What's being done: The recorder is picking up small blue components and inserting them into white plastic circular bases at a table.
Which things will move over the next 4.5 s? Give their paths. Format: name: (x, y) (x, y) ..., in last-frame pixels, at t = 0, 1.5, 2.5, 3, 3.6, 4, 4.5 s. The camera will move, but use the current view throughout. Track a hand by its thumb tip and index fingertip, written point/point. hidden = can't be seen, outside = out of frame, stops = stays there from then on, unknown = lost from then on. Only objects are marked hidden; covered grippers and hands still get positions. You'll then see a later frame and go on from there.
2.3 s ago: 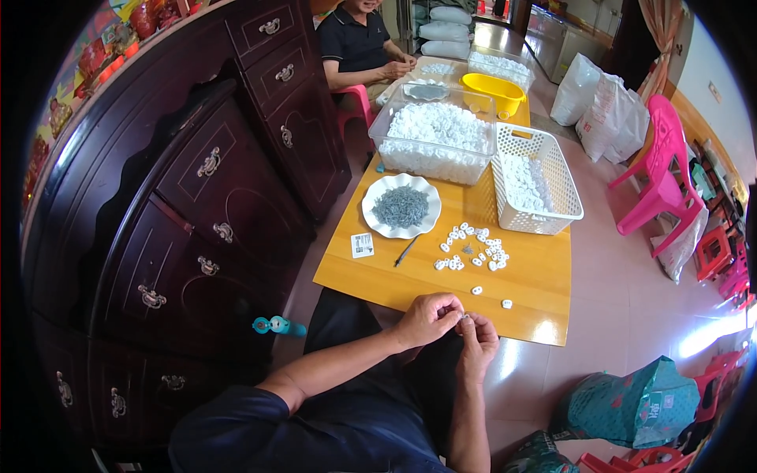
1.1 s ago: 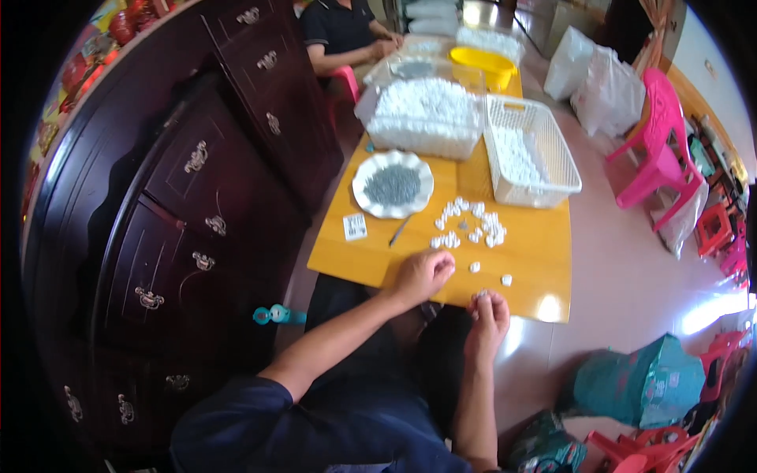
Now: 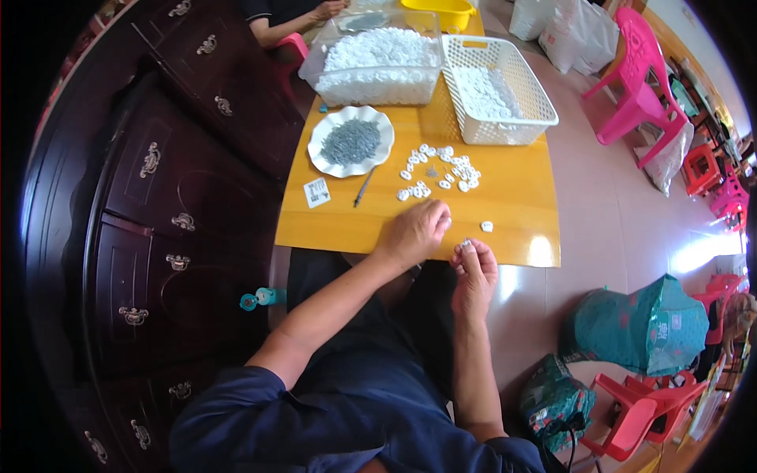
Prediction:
white plastic round base: (466, 242) (449, 245) (437, 251) (444, 246) (463, 247) (451, 244) (432, 252)
white plastic disc with holes: (447, 220) (433, 240) (432, 245) (426, 238) (425, 243) (424, 247) (418, 243)
left hand: (448, 221)/(441, 217) (427, 241)/(433, 234) (425, 243)/(432, 235) (422, 238)/(429, 234) (452, 296)/(455, 291) (423, 242)/(427, 240) (413, 242)/(422, 234)
right hand: (469, 246)/(468, 242) (453, 248)/(452, 244) (440, 253)/(437, 248) (447, 248)/(444, 243) (467, 250)/(464, 246) (454, 246)/(453, 244) (436, 254)/(433, 250)

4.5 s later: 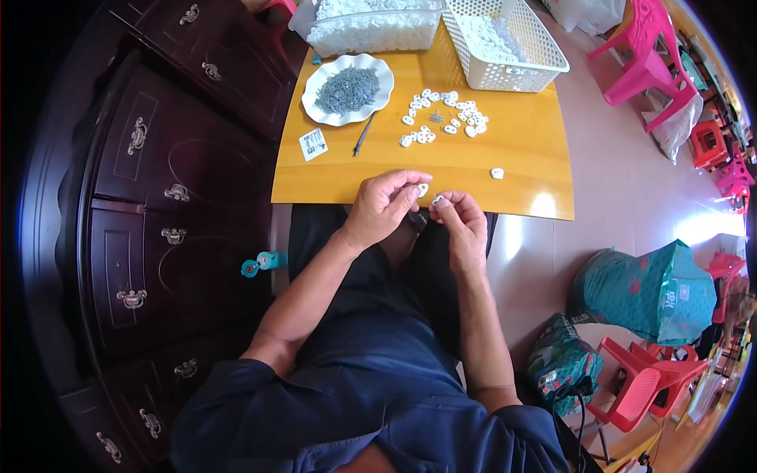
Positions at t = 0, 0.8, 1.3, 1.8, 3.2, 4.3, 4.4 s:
white plastic disc with holes: (422, 189) (426, 193) (430, 198) (431, 200) (434, 203) (442, 197) (442, 197)
left hand: (417, 188)/(427, 180) (420, 194)/(428, 186) (423, 197)/(432, 192) (432, 214)/(439, 191) (438, 210)/(442, 195) (441, 207)/(439, 183) (440, 207)/(437, 184)

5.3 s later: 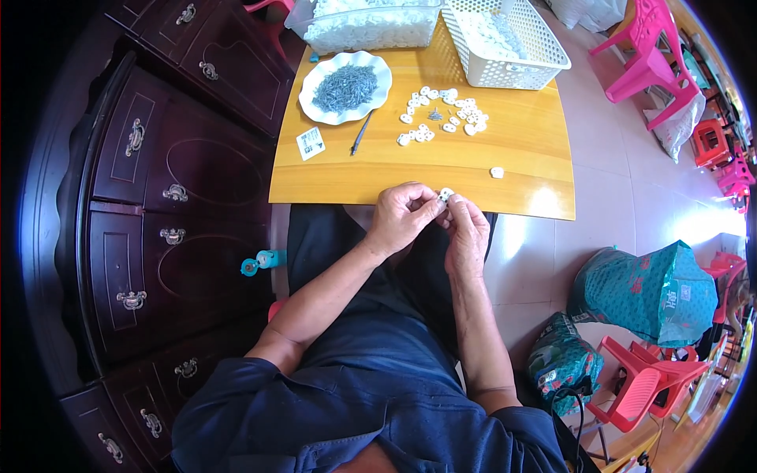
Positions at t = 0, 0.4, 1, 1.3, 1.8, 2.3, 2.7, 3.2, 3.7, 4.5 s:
white plastic round base: (445, 195) (443, 196) (430, 203) (429, 203) (428, 204) (435, 201) (433, 181) (497, 177) stops
white plastic disc with holes: (445, 194) (443, 195) (430, 202) (429, 202) (428, 203) (435, 199) (433, 180) (497, 176) stops
left hand: (442, 201)/(440, 207) (441, 203)/(437, 207) (433, 212)/(439, 191) (433, 212)/(436, 195) (432, 211)/(434, 197) (435, 209)/(438, 195) (432, 187)/(430, 182) (455, 171)/(461, 156) (444, 144)/(442, 126) (428, 134)/(428, 130)
right hand: (456, 196)/(444, 196) (453, 197)/(442, 198) (441, 202)/(430, 203) (439, 203)/(428, 205) (438, 204)/(426, 205) (442, 201)/(430, 201) (455, 195)/(439, 196) (477, 194)/(462, 194) (475, 194)/(459, 195) (470, 194)/(454, 197)

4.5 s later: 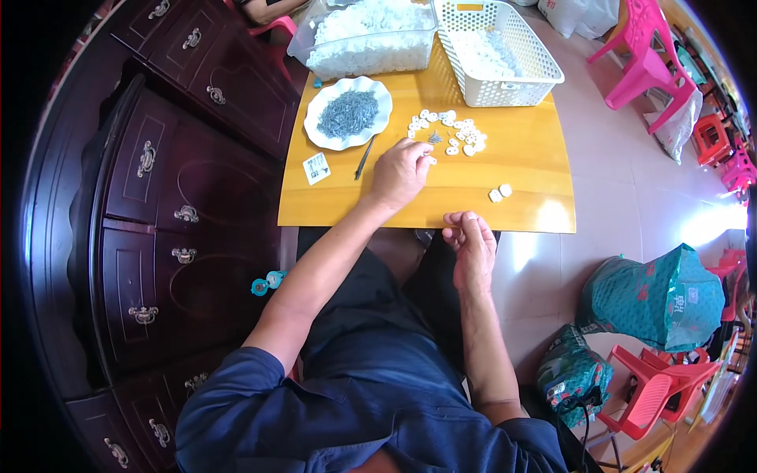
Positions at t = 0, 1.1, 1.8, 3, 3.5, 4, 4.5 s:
left hand: (428, 156)/(429, 152) (431, 148)/(426, 141) (442, 159)/(438, 157) (442, 133)/(438, 134) (448, 132)/(444, 132) (453, 145)/(449, 136) (457, 161)/(452, 159)

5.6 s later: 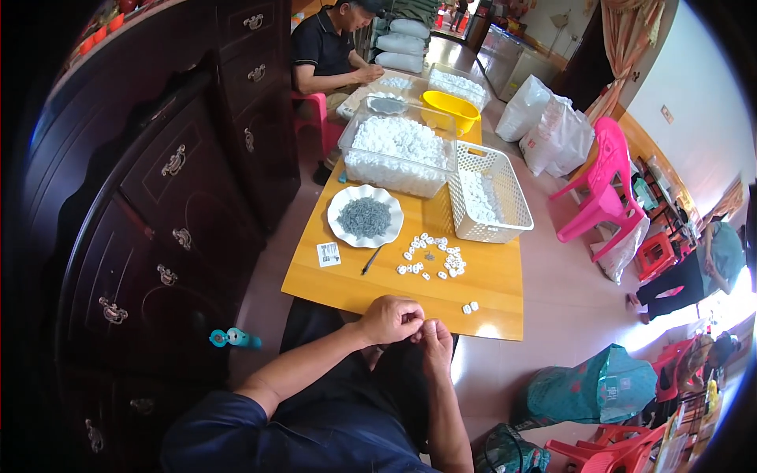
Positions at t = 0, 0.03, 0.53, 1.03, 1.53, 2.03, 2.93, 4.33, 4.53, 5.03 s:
white plastic round base: (426, 276) (426, 276) (426, 276) (426, 275) (428, 292) (430, 311) (427, 312) (432, 311) (438, 311) (440, 310)
left hand: (421, 321)/(417, 319) (418, 317)/(414, 316) (394, 290)/(390, 291) (393, 293)/(390, 294) (392, 293)/(389, 294) (415, 304)/(412, 305) (422, 308)/(421, 307) (428, 303)/(428, 298) (435, 286)/(437, 279) (439, 275)/(439, 271)
right hand: (431, 321)/(420, 328) (430, 321)/(420, 329) (443, 290)/(443, 291) (427, 276)/(431, 274) (430, 288)/(434, 288) (433, 314)/(432, 307) (429, 314)/(433, 312) (433, 312)/(437, 311) (438, 311)/(444, 310) (441, 310)/(445, 310)

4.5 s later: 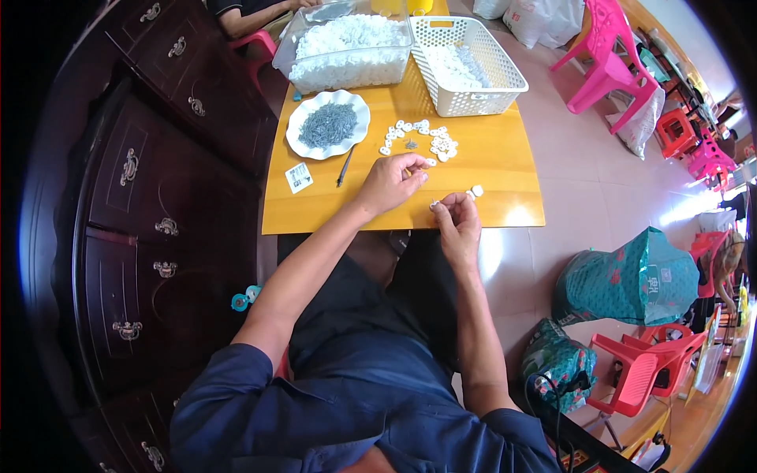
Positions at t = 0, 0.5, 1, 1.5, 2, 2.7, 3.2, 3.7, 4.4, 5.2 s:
white plastic disc with holes: (431, 162) (430, 163) (428, 175) (425, 189) (423, 191) (423, 189) (420, 188) (424, 192) (427, 200) (438, 199)
left hand: (425, 177)/(426, 169) (431, 164)/(430, 159) (424, 182)/(425, 176) (423, 193)/(428, 184) (421, 194)/(428, 186) (423, 190)/(425, 191) (420, 190)/(426, 188) (418, 196)/(430, 185) (423, 204)/(432, 193) (441, 213)/(445, 189)

